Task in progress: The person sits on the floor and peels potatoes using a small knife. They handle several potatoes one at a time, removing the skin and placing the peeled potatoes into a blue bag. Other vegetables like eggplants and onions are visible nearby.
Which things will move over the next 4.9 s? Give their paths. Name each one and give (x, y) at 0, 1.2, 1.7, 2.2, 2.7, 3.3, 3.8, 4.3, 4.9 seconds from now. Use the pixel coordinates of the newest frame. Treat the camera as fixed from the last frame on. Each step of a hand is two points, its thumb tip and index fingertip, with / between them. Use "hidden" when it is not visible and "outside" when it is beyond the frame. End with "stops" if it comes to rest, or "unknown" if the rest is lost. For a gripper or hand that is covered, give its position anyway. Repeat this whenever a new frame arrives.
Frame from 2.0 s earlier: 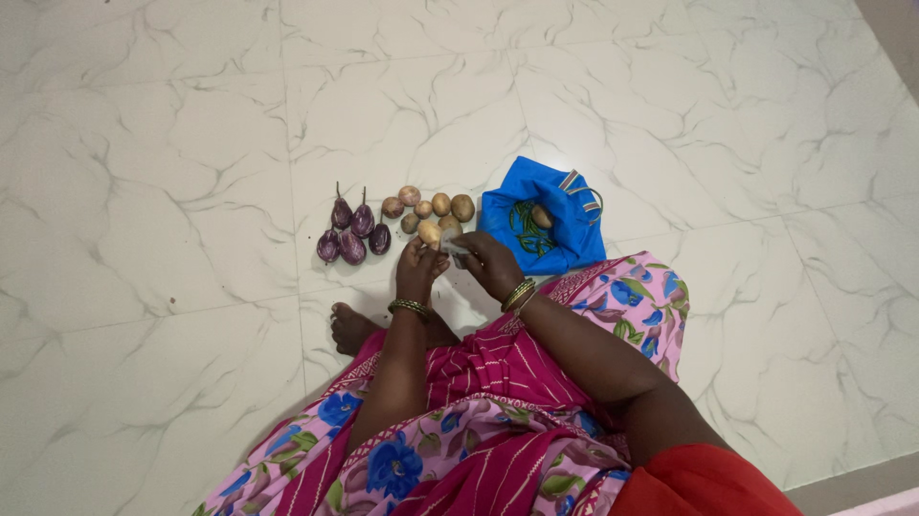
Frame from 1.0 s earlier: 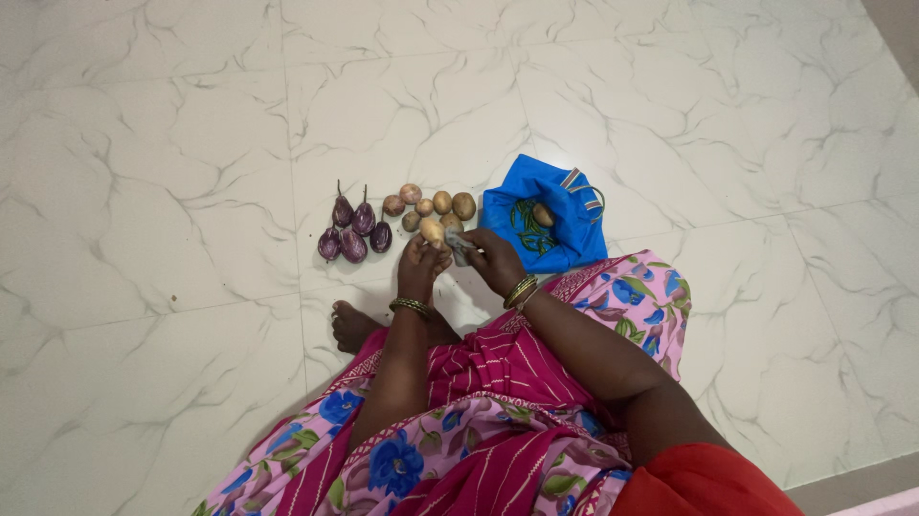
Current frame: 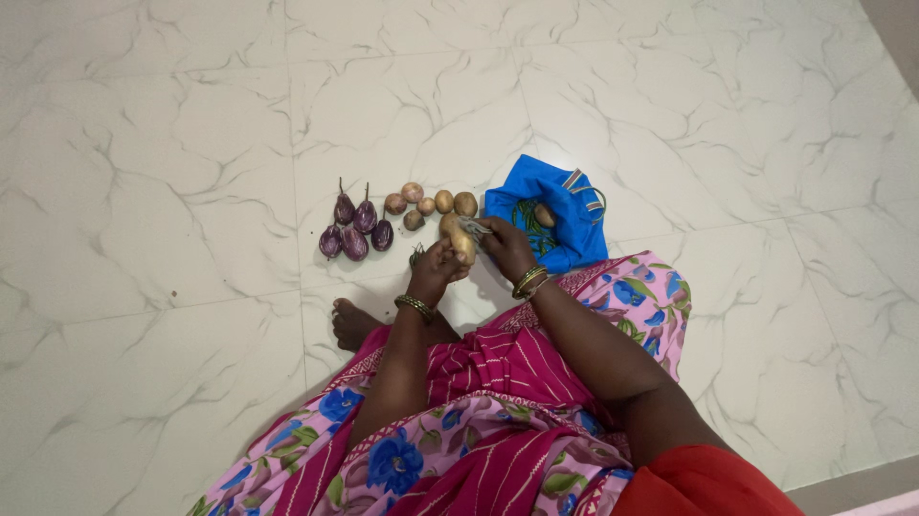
pale oblong potato: (462, 245) (463, 244) (427, 231) (445, 247) (440, 233) (438, 234) (459, 243) (428, 229) (465, 248)
small grey cloth: (474, 229) (475, 229) (446, 242) (449, 242) (463, 238) (447, 240) (470, 226) (444, 239) (471, 228)
left hand: (462, 256)/(461, 241) (464, 257)/(463, 241) (430, 242)/(430, 232) (453, 263)/(452, 248) (441, 244)/(438, 230) (442, 258)/(435, 235) (459, 253)/(458, 242) (432, 243)/(433, 233) (464, 258)/(463, 244)
right hand: (483, 238)/(475, 225) (483, 238)/(475, 227) (461, 257)/(452, 238) (463, 253)/(447, 238) (470, 242)/(465, 228) (464, 259)/(443, 243) (479, 237)/(472, 220) (463, 259)/(447, 239) (481, 238)/(472, 221)

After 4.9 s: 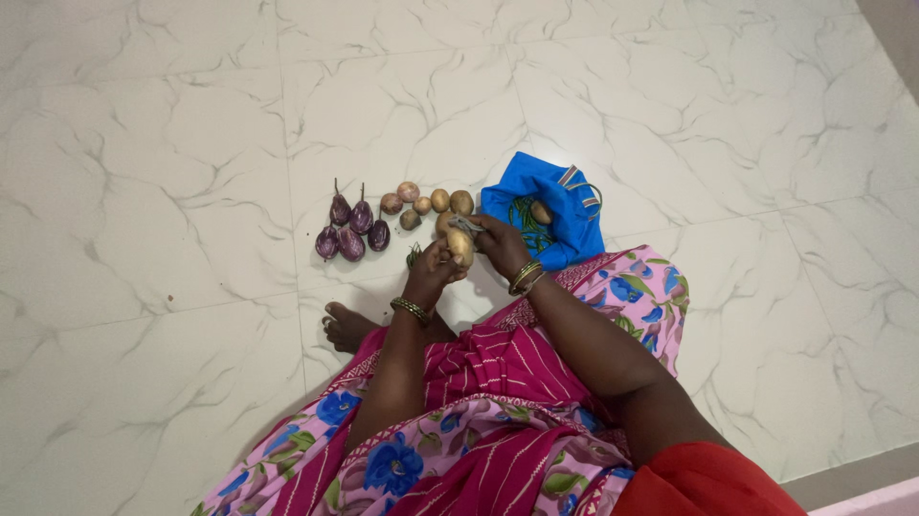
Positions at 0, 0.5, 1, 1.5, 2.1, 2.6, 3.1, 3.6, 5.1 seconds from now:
pale oblong potato: (459, 247) (448, 235) (442, 233) (436, 230) (450, 250) (435, 236) (435, 237) (450, 238) (428, 236)
small grey cloth: (465, 226) (464, 229) (442, 242) (459, 236) (449, 243) (458, 243) (444, 242) (465, 233) (451, 247)
left hand: (459, 257)/(458, 243) (446, 249)/(436, 228) (450, 258)/(440, 232) (447, 243)/(433, 228) (458, 262)/(447, 243) (447, 248)/(426, 232) (449, 257)/(433, 237) (461, 253)/(442, 234) (442, 247)/(421, 233)
right hand: (476, 236)/(467, 220) (475, 239)/(465, 221) (463, 257)/(443, 238) (471, 243)/(462, 225) (464, 252)/(450, 234) (463, 246)/(455, 236) (463, 257)/(445, 240) (473, 238)/(464, 225) (463, 252)/(455, 235)

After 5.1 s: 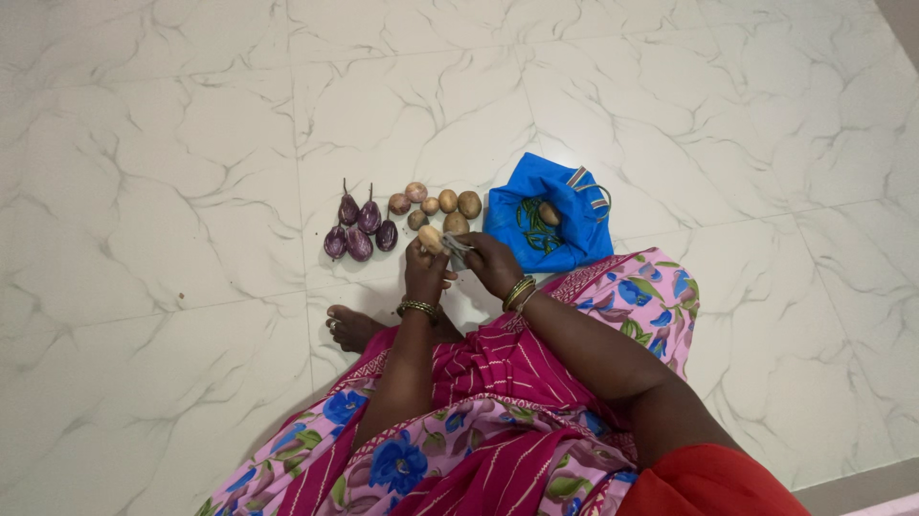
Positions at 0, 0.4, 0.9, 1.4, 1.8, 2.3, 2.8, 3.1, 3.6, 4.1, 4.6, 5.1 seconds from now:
pale oblong potato: (432, 239) (443, 241) (458, 243) (430, 239) (457, 252) (437, 238) (452, 250) (457, 241) (452, 239) (427, 233) (461, 248) (440, 240)
small grey cloth: (455, 251) (448, 243) (469, 233) (449, 249) (457, 237) (461, 248) (453, 242) (471, 232) (467, 233) (441, 241) (468, 231) (457, 245)
left hand: (447, 250)/(426, 237) (461, 262)/(439, 238) (467, 258)/(450, 236) (447, 250)/(423, 237) (467, 267)/(448, 241) (451, 249)/(429, 236) (462, 261)/(442, 240) (465, 257)/(451, 234) (456, 254)/(434, 224) (431, 255)/(416, 226) (458, 261)/(452, 233) (451, 253)/(427, 229)
right hand: (467, 255)/(459, 238) (467, 257)/(453, 238) (476, 240)/(468, 227) (465, 259)/(451, 240) (471, 247)/(460, 229) (471, 249)/(463, 237) (469, 253)/(459, 234) (476, 237)/(468, 229) (475, 243)/(467, 227) (465, 264)/(446, 247) (480, 242)/(470, 225) (473, 251)/(461, 235)

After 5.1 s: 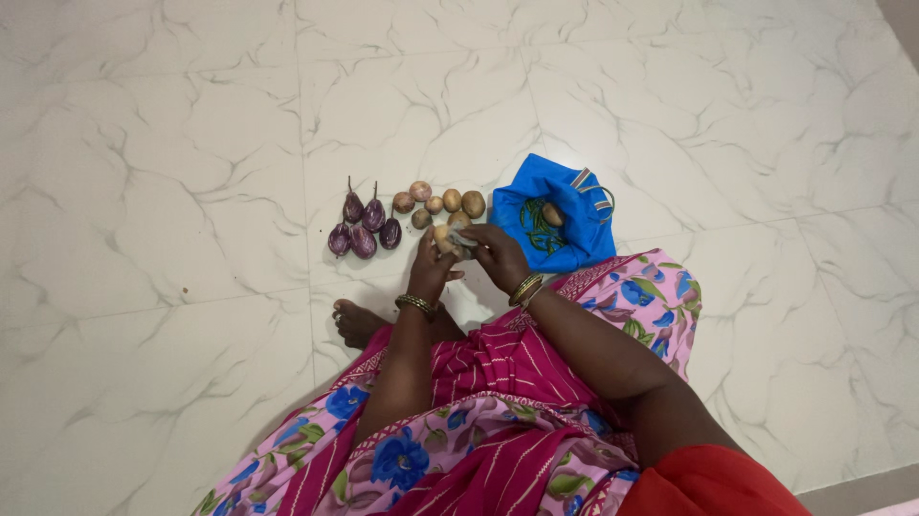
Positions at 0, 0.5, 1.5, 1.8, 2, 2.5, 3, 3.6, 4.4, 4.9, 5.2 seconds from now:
pale oblong potato: (444, 238) (450, 240) (456, 242) (433, 234) (441, 237) (463, 246) (435, 235) (464, 245) (439, 235) (464, 245) (434, 232)
left hand: (454, 251)/(431, 227) (460, 254)/(443, 231) (457, 251)/(450, 231) (441, 244)/(428, 227) (452, 258)/(440, 235) (464, 256)/(458, 235) (444, 251)/(429, 229) (463, 257)/(457, 233) (451, 251)/(431, 228) (468, 260)/(455, 232) (443, 243)/(422, 224)

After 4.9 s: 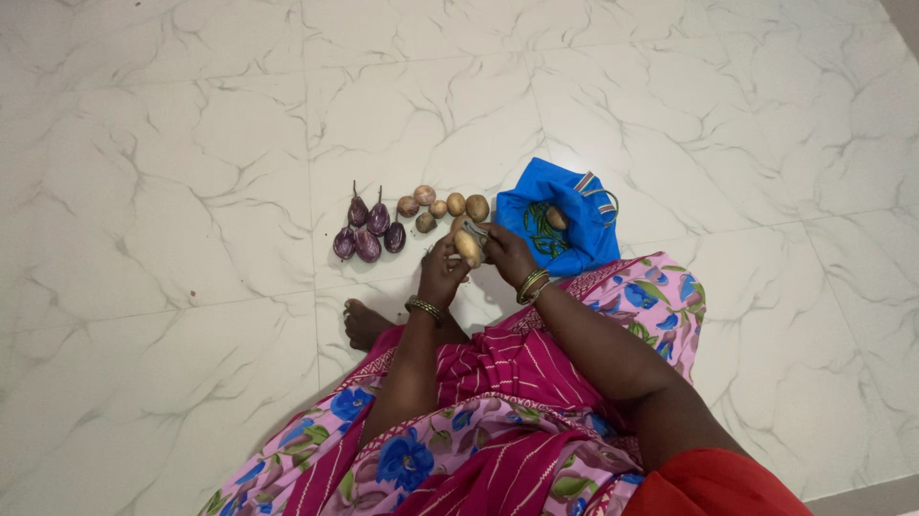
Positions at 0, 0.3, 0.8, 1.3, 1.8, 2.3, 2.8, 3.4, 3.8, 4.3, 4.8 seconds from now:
pale oblong potato: (467, 247) (437, 234) (454, 252) (481, 229) (487, 229) (476, 214) (469, 237) stops
small grey cloth: (475, 234) (463, 250) (453, 242) (489, 219) (488, 220) (486, 220) (507, 193) (573, 196) (548, 209) (536, 213) (525, 214)
left hand: (471, 262)/(458, 234) (446, 245)/(425, 226) (453, 258)/(447, 239) (456, 256)/(441, 242) (448, 247)/(436, 234) (440, 248)/(432, 238) (442, 249)/(433, 239) (474, 260)/(467, 247) (488, 284)/(476, 271) (493, 322)/(481, 328) (494, 329)/(477, 343)
right hand: (483, 242)/(475, 230) (476, 253)/(468, 238) (464, 270)/(456, 232) (487, 241)/(491, 216) (484, 231)/(493, 212) (480, 231)/(488, 209) (516, 193)/(514, 179) (568, 195)/(572, 180) (541, 215)/(546, 202) (533, 225)/(540, 204) (532, 217)/(531, 205)

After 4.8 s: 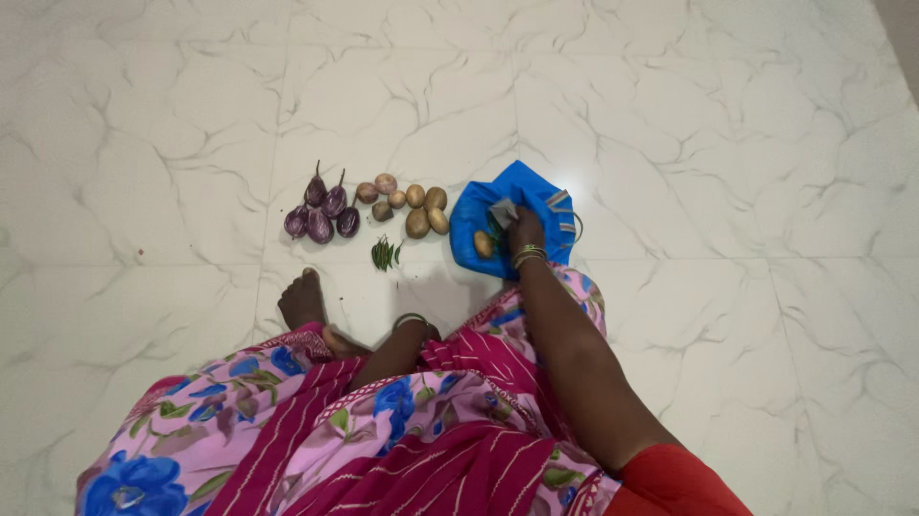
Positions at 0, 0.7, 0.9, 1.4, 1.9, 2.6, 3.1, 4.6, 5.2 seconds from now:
brown oval potato: (484, 244) hidden hidden hidden (490, 225) (457, 238) hidden (430, 248) (418, 239)
small grey cloth: (504, 212) (475, 238) (473, 240) (468, 243) (503, 214) (469, 230) (441, 244) (449, 263) (445, 258)
left hand: (459, 322)/(441, 333) (469, 272)/(462, 273) (453, 259)/(454, 264) (446, 244)/(445, 244) (447, 256)/(448, 254) (448, 244)/(446, 230) (427, 229)/(429, 226) (418, 235)/(441, 238) (435, 256)/(414, 218)
right hand: (510, 215)/(511, 204) (479, 259)/(476, 233) (475, 253)/(470, 232) (469, 267)/(465, 245) (492, 212)/(487, 206) (457, 247)/(474, 218) (444, 260)/(451, 231) (475, 264)/(459, 258) (480, 233)/(463, 228)

